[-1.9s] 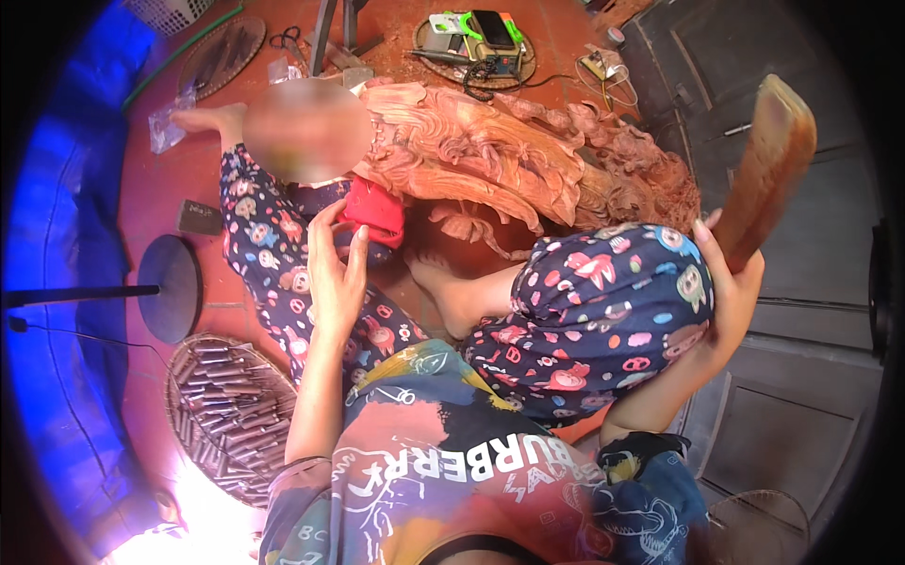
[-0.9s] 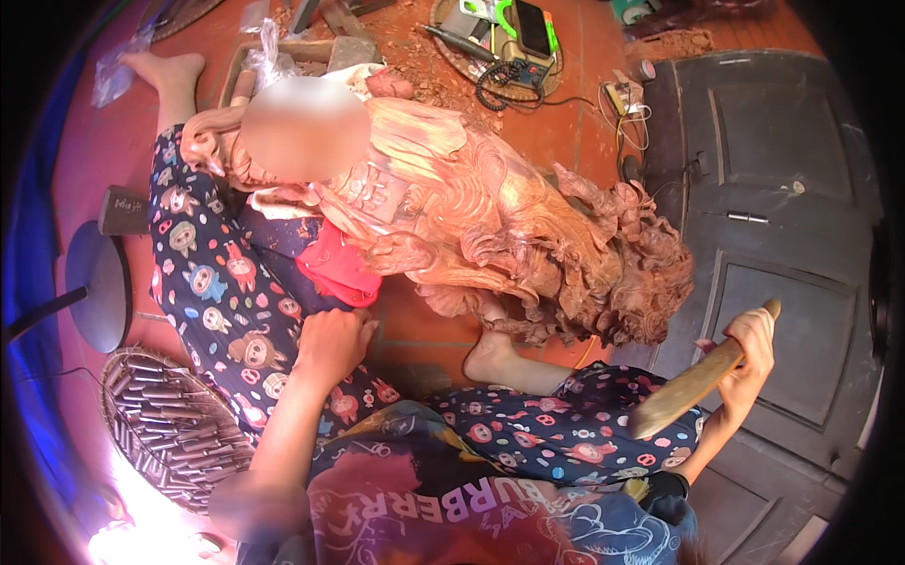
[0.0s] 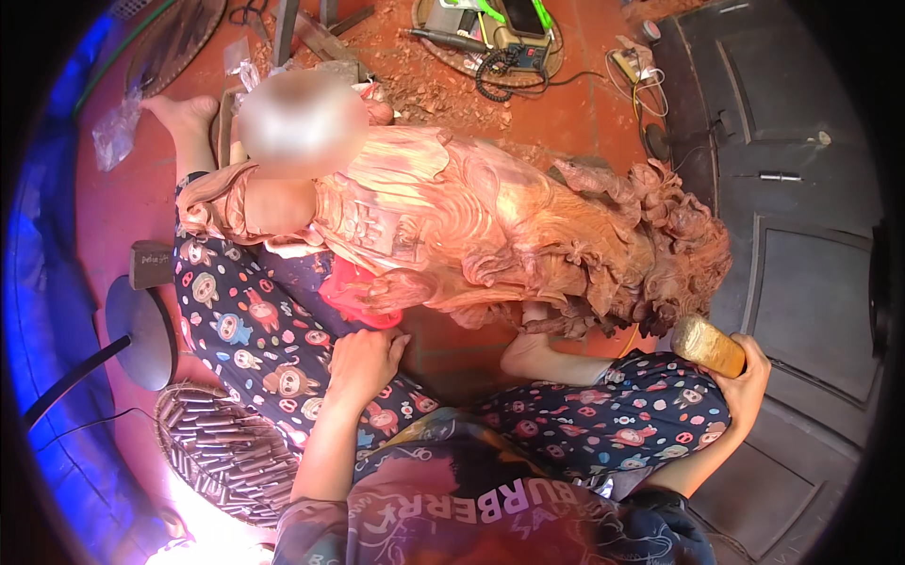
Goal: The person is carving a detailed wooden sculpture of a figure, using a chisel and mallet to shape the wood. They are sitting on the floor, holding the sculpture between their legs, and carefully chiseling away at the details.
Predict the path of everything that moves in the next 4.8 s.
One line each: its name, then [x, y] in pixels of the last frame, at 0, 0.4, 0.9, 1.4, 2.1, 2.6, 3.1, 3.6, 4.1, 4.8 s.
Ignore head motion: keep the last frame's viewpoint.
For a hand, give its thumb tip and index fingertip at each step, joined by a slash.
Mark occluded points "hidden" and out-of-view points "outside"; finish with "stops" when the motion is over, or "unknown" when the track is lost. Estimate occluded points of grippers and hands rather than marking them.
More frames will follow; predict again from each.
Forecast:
flat wooden mallet: [711, 347] [709, 329] [691, 327] [682, 360] hidden hidden hidden hidden [701, 365] [705, 321]
left hand: [405, 340]/[395, 343] [411, 306]/[416, 287] [459, 251]/[458, 226] [438, 252]/[428, 247] [453, 309]/[411, 296] [446, 310]/[414, 295] [450, 298]/[424, 274] [459, 291]/[430, 268] [472, 273]/[449, 264] unknown
right hand: [710, 366]/[731, 342] [715, 355]/[735, 331] [710, 349]/[732, 322] [705, 372]/[722, 352] [654, 324]/[664, 304] [651, 329]/[661, 309] [663, 348]/[674, 329] [680, 344]/[691, 324] [709, 368]/[720, 349] [701, 356]/[718, 328]

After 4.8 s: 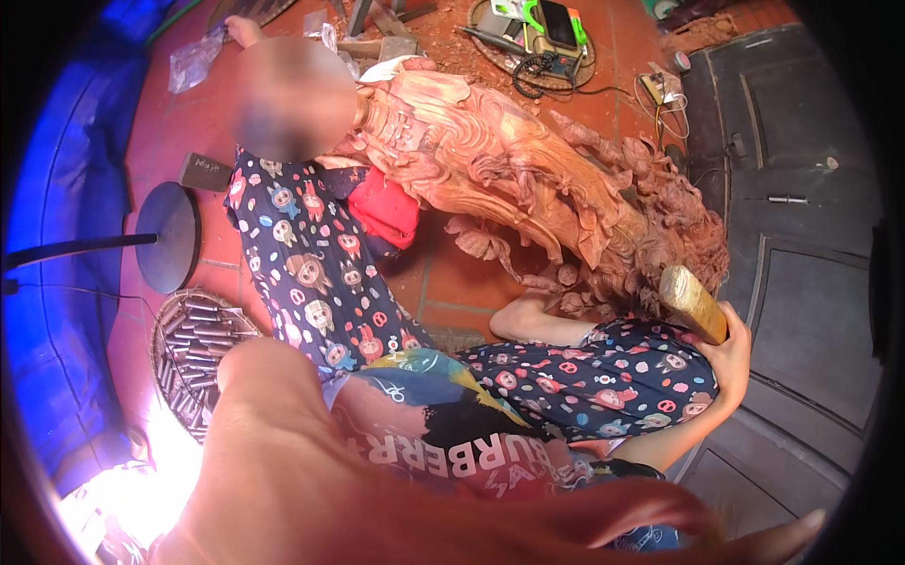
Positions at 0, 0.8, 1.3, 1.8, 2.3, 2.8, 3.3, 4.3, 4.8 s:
flat wooden mallet: [696, 305] [701, 298] [695, 310] [687, 321] [692, 324] [690, 322] [691, 326] [689, 320] [693, 313]
left hand: outside/[682, 533] [687, 541]/[709, 544] [581, 430]/[634, 386] [282, 194]/[290, 197] [481, 180]/[461, 118] [478, 168]/[462, 125] [314, 135]/[325, 128] [284, 216]/[287, 211] [501, 225]/[507, 186]

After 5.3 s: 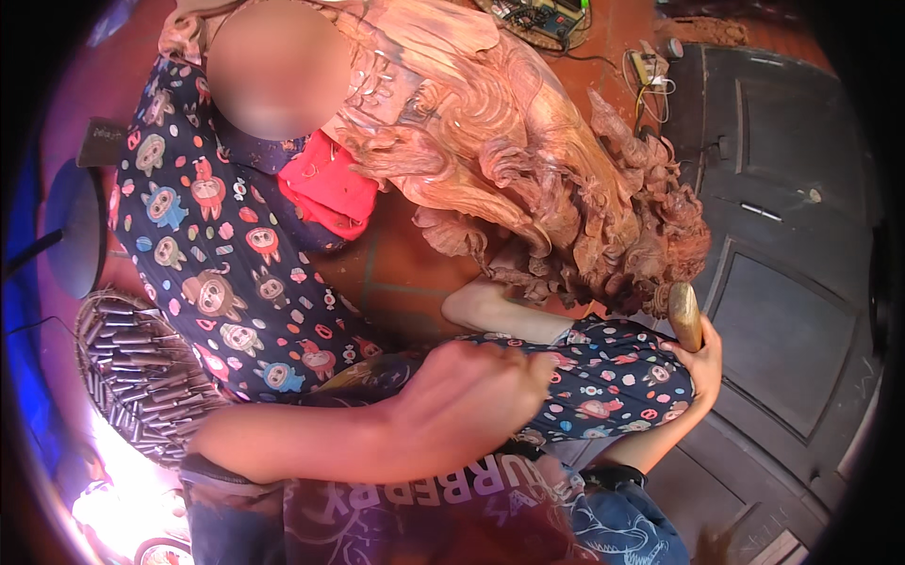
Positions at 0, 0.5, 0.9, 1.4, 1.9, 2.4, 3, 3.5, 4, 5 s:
flat wooden mallet: [686, 316] [696, 304] [705, 288] [697, 260] [676, 285] [678, 304] [669, 324] [672, 319] [680, 314] [697, 297]
carving chisel: hidden hidden hidden hidden hidden [313, 430] [572, 252] [576, 261] [594, 286] [579, 286]
left hand: [513, 384]/[517, 362] [472, 369]/[469, 358] [274, 368]/[266, 353] [239, 391]/[248, 387] [189, 372]/[193, 367] [345, 413]/[342, 383] [709, 396]/[653, 345] [712, 347]/[662, 327] [715, 422]/[661, 378] [634, 384]/[615, 342]
right hand: [664, 346]/[682, 320] [668, 341]/[685, 315] [678, 326]/[692, 296] [679, 328]/[690, 298] [676, 323]/[687, 303] [668, 335]/[685, 314] [665, 349]/[680, 323] [661, 347]/[679, 323] [665, 341]/[683, 318] [678, 332]/[685, 312]

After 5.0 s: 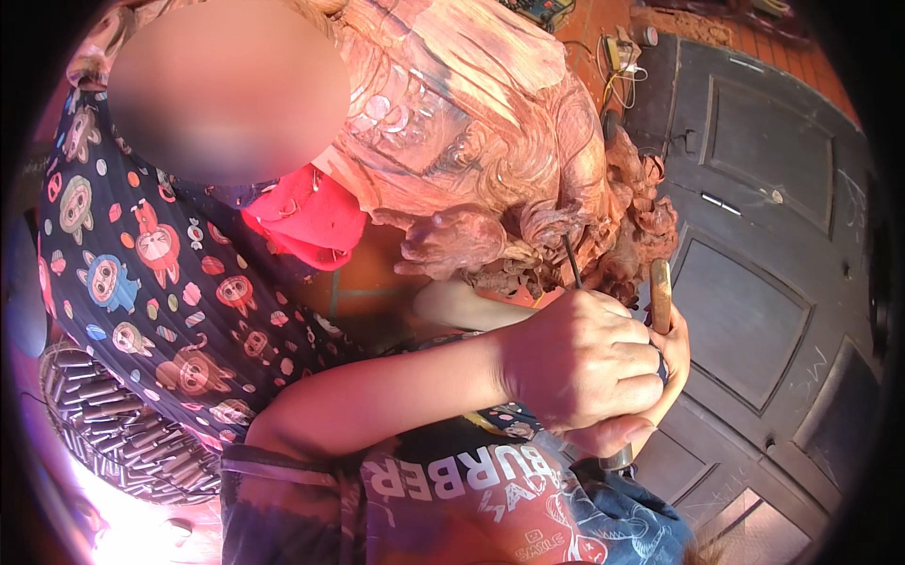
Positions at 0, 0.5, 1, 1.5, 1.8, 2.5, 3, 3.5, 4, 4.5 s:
flat wooden mallet: [660, 297] [657, 308] [665, 291] [657, 303] [657, 305] [657, 310] [657, 315] [654, 306] [664, 296] [669, 288]
carving chisel: [591, 339] [598, 323] [608, 333] [592, 322] [634, 341] [619, 333] [603, 389] [595, 380] [550, 317] [545, 341]
left hand: [636, 430]/[621, 392] [638, 398]/[627, 379] [661, 414]/[645, 393] [635, 395]/[622, 378] [672, 347]/[649, 345] [665, 364]/[643, 359] [661, 442]/[644, 398] [608, 399]/[597, 380] [564, 332]/[541, 244] [572, 367]/[551, 266]

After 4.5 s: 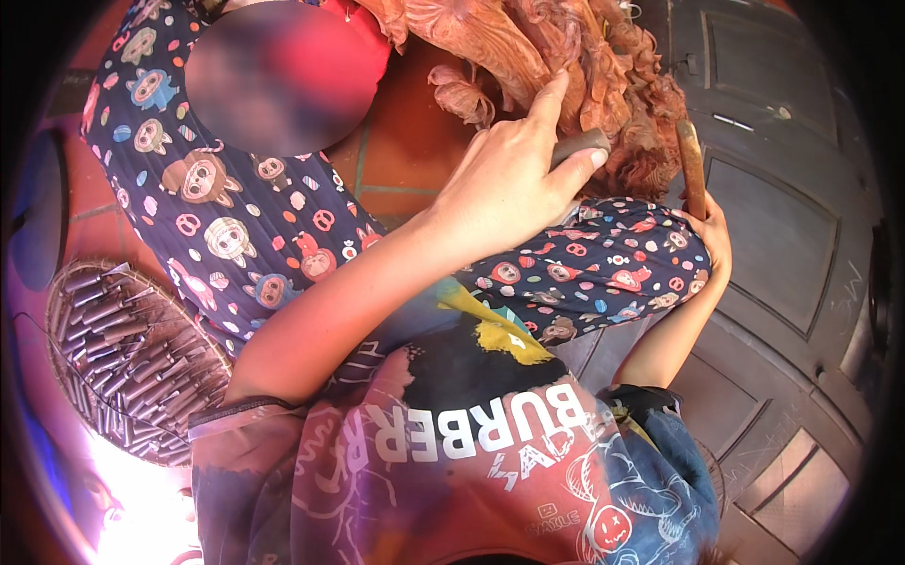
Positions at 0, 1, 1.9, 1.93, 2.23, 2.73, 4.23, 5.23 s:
flat wooden mallet: [692, 172] [679, 222] [708, 231] [707, 231] [699, 217] [689, 216] [674, 219] [676, 213]
carving chisel: [568, 148] [490, 228] hidden hidden hidden [835, 334] outside outside
left hand: [603, 160]/[556, 82] [498, 248]/[484, 228] [495, 289]/[490, 260] [497, 288]/[491, 258] [543, 234]/[534, 225] [803, 230]/[795, 355] [511, 26]/outside [496, 19]/outside
right hand: [674, 214]/[681, 195] [659, 248]/[671, 227] [675, 256]/[681, 241] [675, 254]/[681, 240] [671, 241]/[678, 227] [661, 240]/[670, 218] [656, 248]/[667, 212] [657, 245]/[667, 209]

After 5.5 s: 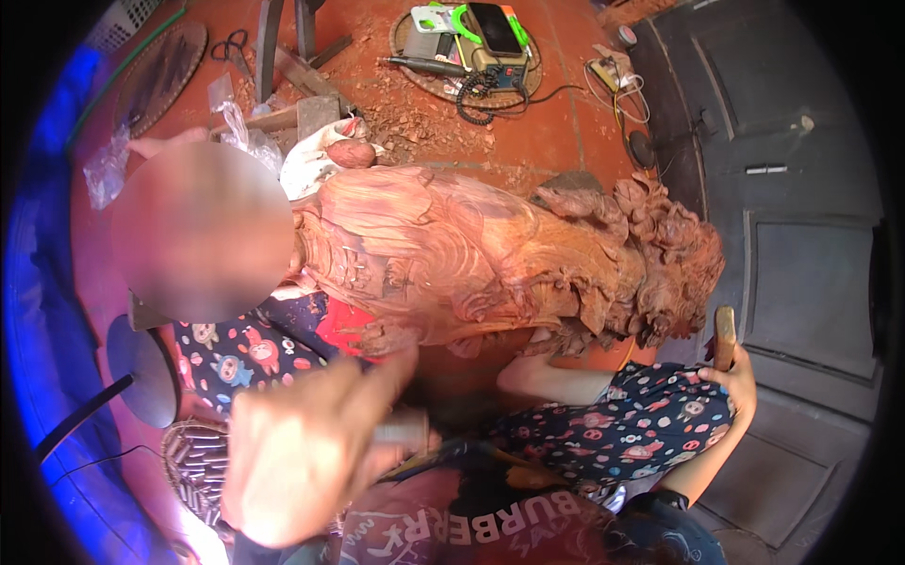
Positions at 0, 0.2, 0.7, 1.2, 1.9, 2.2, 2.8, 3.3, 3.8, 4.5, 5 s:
carving chisel: [385, 432] [453, 459] [460, 406] [468, 408] [466, 404] [472, 407] [458, 396] [453, 384] [454, 380] [458, 385] [481, 409]
left hand: [411, 435]/[405, 358] [459, 483]/[446, 446] [456, 425]/[451, 419] [456, 423]/[456, 420] [454, 419]/[453, 416] [451, 415]/[451, 411] [461, 413]/[453, 398] [453, 401]/[444, 386] [459, 401]/[449, 388] [460, 398]/[455, 382] [474, 417]/[468, 400]

